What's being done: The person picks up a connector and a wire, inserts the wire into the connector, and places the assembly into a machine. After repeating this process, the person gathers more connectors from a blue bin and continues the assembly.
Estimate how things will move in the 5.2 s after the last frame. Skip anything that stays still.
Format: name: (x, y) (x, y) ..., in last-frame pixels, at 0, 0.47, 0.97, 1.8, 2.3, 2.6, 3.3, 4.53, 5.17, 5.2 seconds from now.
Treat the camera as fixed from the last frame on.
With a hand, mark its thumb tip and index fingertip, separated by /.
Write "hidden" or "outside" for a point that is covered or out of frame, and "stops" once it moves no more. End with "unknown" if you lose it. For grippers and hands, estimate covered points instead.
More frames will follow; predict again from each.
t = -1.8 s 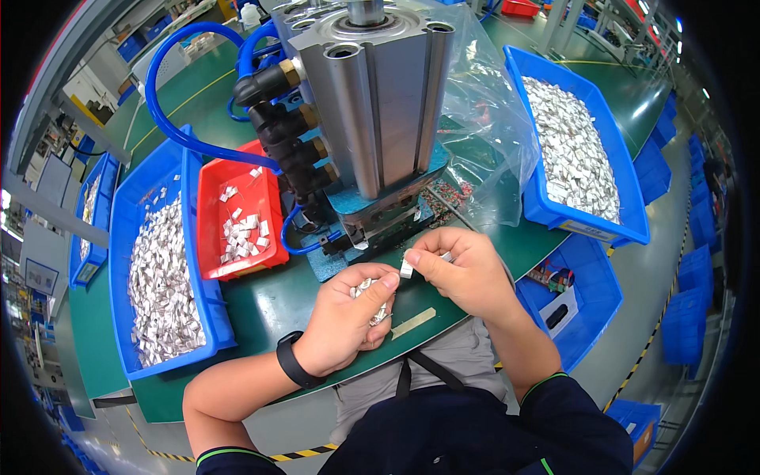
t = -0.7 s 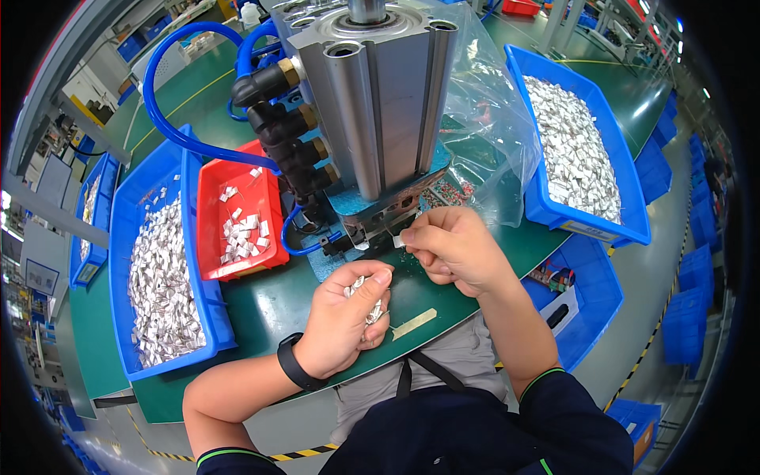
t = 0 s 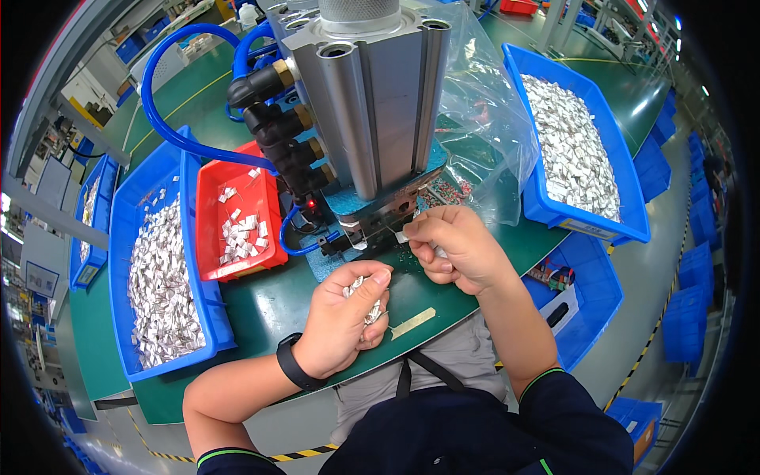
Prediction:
small bunch of white connectors: (441, 252) (431, 259) (421, 267) (431, 263) (436, 271) (438, 278) (436, 267) hidden (419, 270) (418, 269)
white connector with wire leads: (401, 236) (401, 266) (386, 275) hidden hidden hidden hidden hidden hidden hidden
white connector with wire leads: hidden hidden hidden hidden hidden hidden (390, 270) (400, 237) (387, 276) (386, 275)
left hand: (380, 275)/(387, 272) (380, 275)/(389, 269) (376, 274)/(384, 270) (373, 268)/(387, 266) (370, 266)/(380, 271) (368, 265)/(382, 268) (375, 271)/(383, 273) stops
right hand: (411, 228)/(423, 240) (407, 254)/(415, 264) (393, 273)/(400, 279) (400, 268)/(397, 270) (405, 281)/(403, 272) (397, 292)/(399, 282) (399, 269)/(398, 271) (409, 223)/(418, 237) (393, 274)/(403, 274) (392, 279)/(403, 278)

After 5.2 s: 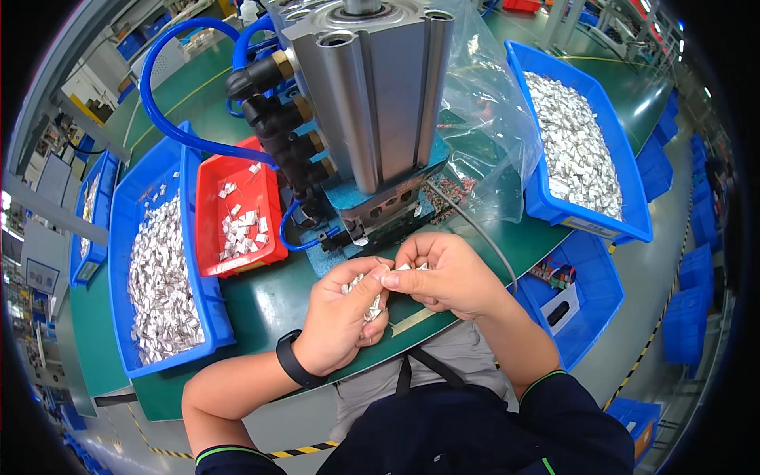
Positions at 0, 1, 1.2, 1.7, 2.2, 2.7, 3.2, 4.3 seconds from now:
white connector with wire leads: hidden (411, 271) (407, 271) (393, 273) (391, 272) (392, 271) (398, 235) (404, 250)
right hand: (393, 276)/(403, 275) (409, 277)/(416, 266) (414, 265)/(420, 257) (401, 278)/(405, 270) (393, 279)/(394, 272) (393, 276)/(392, 278) (405, 233)/(417, 244) (409, 246)/(414, 249)

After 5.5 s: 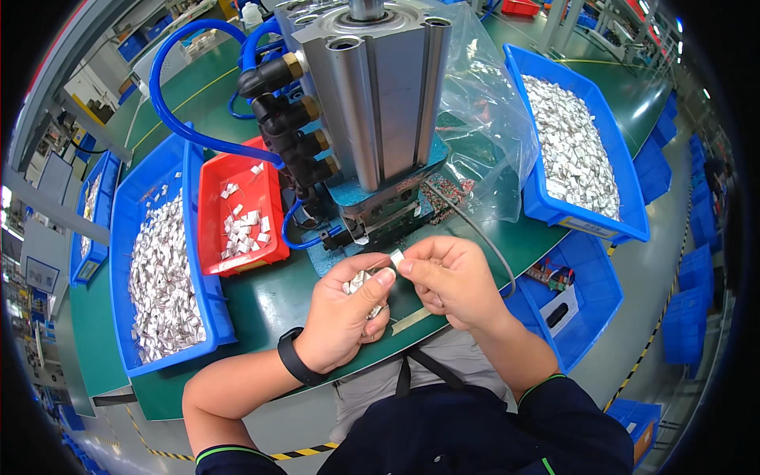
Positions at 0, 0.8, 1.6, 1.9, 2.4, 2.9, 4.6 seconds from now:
small bunch of white connectors: hidden hidden (431, 260) (430, 264) (423, 261) (423, 277) hidden
white connector with wire leads: (397, 258) (399, 269) (392, 238) (392, 240) (390, 264) hidden hidden
left hand: (380, 271)/(390, 263) (375, 268)/(382, 269) (378, 269)/(387, 272) (378, 268)/(385, 269) (377, 269)/(383, 268) (359, 255)/(385, 263) (375, 267)/(385, 265)
right hand: (410, 261)/(404, 264) (411, 265)/(413, 275) (404, 232)/(408, 246) (404, 237)/(407, 247) (393, 263)/(399, 262) (387, 288)/(387, 284) (394, 231)/(400, 244)

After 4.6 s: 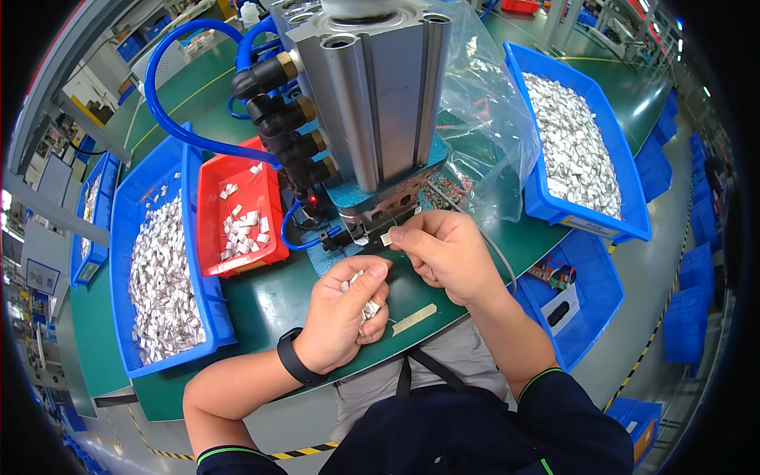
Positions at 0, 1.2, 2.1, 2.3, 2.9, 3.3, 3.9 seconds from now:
small bunch of white connectors: hidden (433, 281) (430, 251) (421, 270) (420, 281) (435, 271) (431, 277)
white connector with wire leads: (387, 239) (407, 268) hidden hidden hidden hidden hidden
white connector with wire leads: hidden hidden (390, 281) (386, 276) (383, 270) (390, 282) (397, 258)
left hand: (375, 269)/(385, 266) (352, 252)/(387, 254) (377, 269)/(389, 269) (372, 266)/(381, 266) (368, 264)/(378, 261) (369, 263)/(380, 272) (380, 271)/(385, 267)
right hand: (395, 232)/(400, 245) (412, 253)/(406, 258) (395, 252)/(392, 254) (401, 252)/(398, 255) (391, 269)/(387, 272) (396, 275)/(400, 275) (407, 244)/(411, 259)

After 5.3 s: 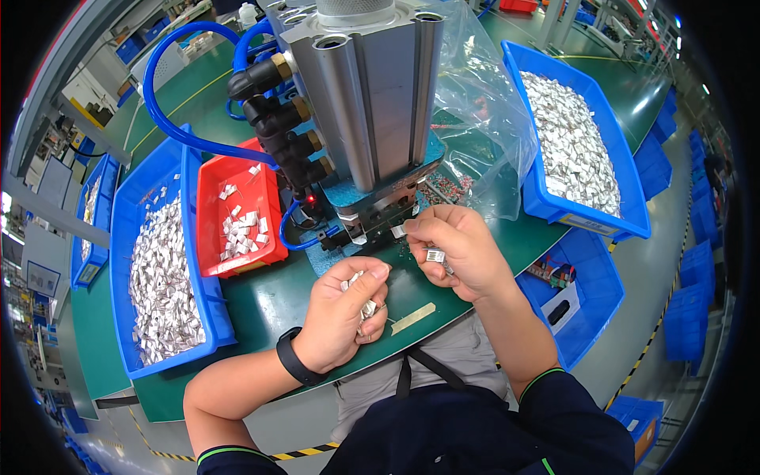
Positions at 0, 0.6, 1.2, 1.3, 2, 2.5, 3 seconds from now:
small bunch of white connectors: (437, 258) (430, 265) (425, 268) (425, 268) (425, 272) (425, 273) hidden
white connector with wire leads: (398, 230) (392, 272) (386, 272) (386, 272) (388, 278) stops
right hand: (412, 223)/(423, 240) (398, 265)/(402, 271) (394, 269)/(396, 275) (394, 269)/(396, 275) (393, 278)/(397, 283) (393, 278)/(398, 284) unknown

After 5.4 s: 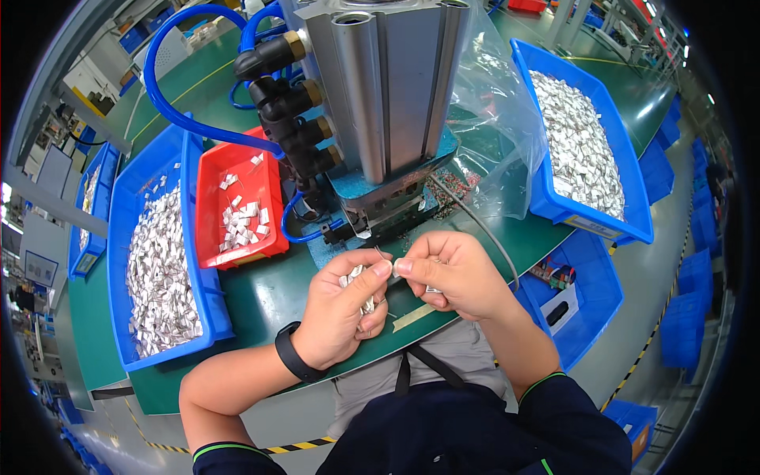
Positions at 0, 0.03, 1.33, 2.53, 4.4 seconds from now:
white connector with wire leads: hidden hidden hidden (398, 269) (403, 227)
left hand: (380, 267)/(384, 259) (380, 267)/(384, 259) (363, 251)/(385, 259) (375, 264)/(386, 259) (375, 262)/(388, 264)
right hand: (404, 264)/(408, 270) (403, 266)/(408, 272) (400, 313)/(397, 273) (411, 263)/(410, 265) (412, 220)/(424, 235)

